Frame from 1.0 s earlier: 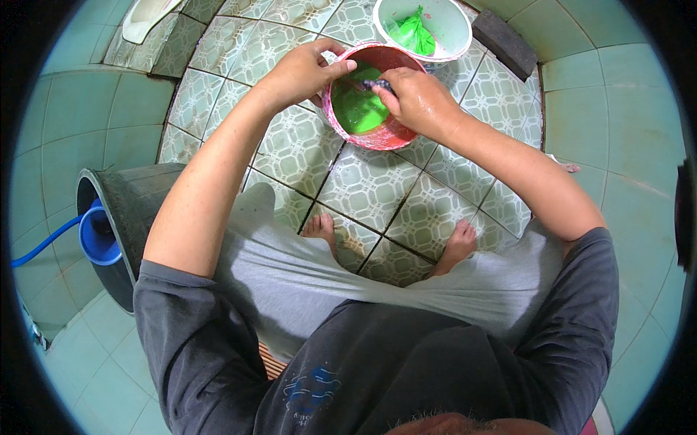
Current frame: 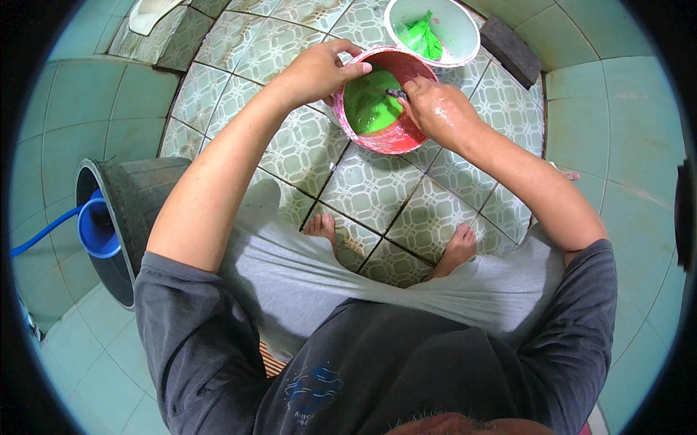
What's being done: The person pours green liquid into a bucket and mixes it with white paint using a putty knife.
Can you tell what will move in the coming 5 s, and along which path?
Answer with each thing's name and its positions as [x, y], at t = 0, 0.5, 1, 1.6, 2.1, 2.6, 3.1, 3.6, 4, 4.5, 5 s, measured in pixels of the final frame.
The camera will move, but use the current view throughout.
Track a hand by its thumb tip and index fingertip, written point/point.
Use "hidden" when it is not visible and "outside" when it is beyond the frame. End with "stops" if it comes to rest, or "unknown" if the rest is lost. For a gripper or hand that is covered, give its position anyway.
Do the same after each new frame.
putty knife with dark handle: [396, 94] [406, 98] [381, 111] [395, 83] [401, 110] [390, 118] [398, 87] [406, 99] [385, 112] [402, 102] [400, 82]
right hand: [403, 101]/[413, 95] [406, 102]/[420, 101] [386, 112]/[395, 109] [405, 97]/[413, 90] [401, 110]/[412, 108] [397, 120]/[410, 117] [405, 97]/[413, 91] [408, 104]/[422, 102] [391, 115]/[404, 116] [411, 108]/[420, 101] [408, 95]/[415, 89]

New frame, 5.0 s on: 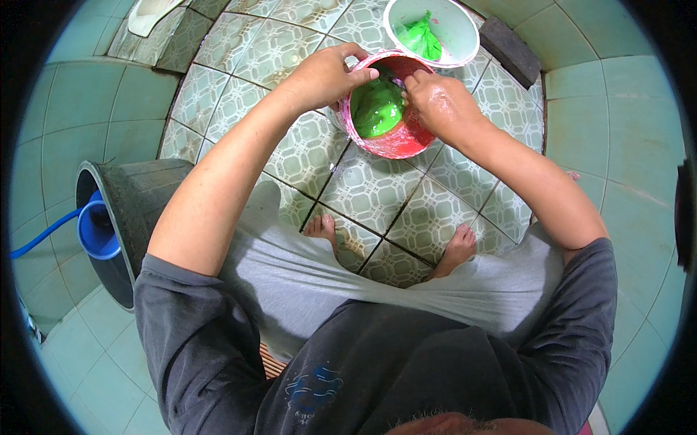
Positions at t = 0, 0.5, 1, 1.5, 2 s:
putty knife with dark handle: [400, 83] [389, 111] [403, 106] [383, 97] hidden
right hand: [407, 96]/[414, 90] [396, 112]/[408, 112] [413, 111]/[421, 105] [390, 109]/[398, 102] [396, 90]/[406, 83]

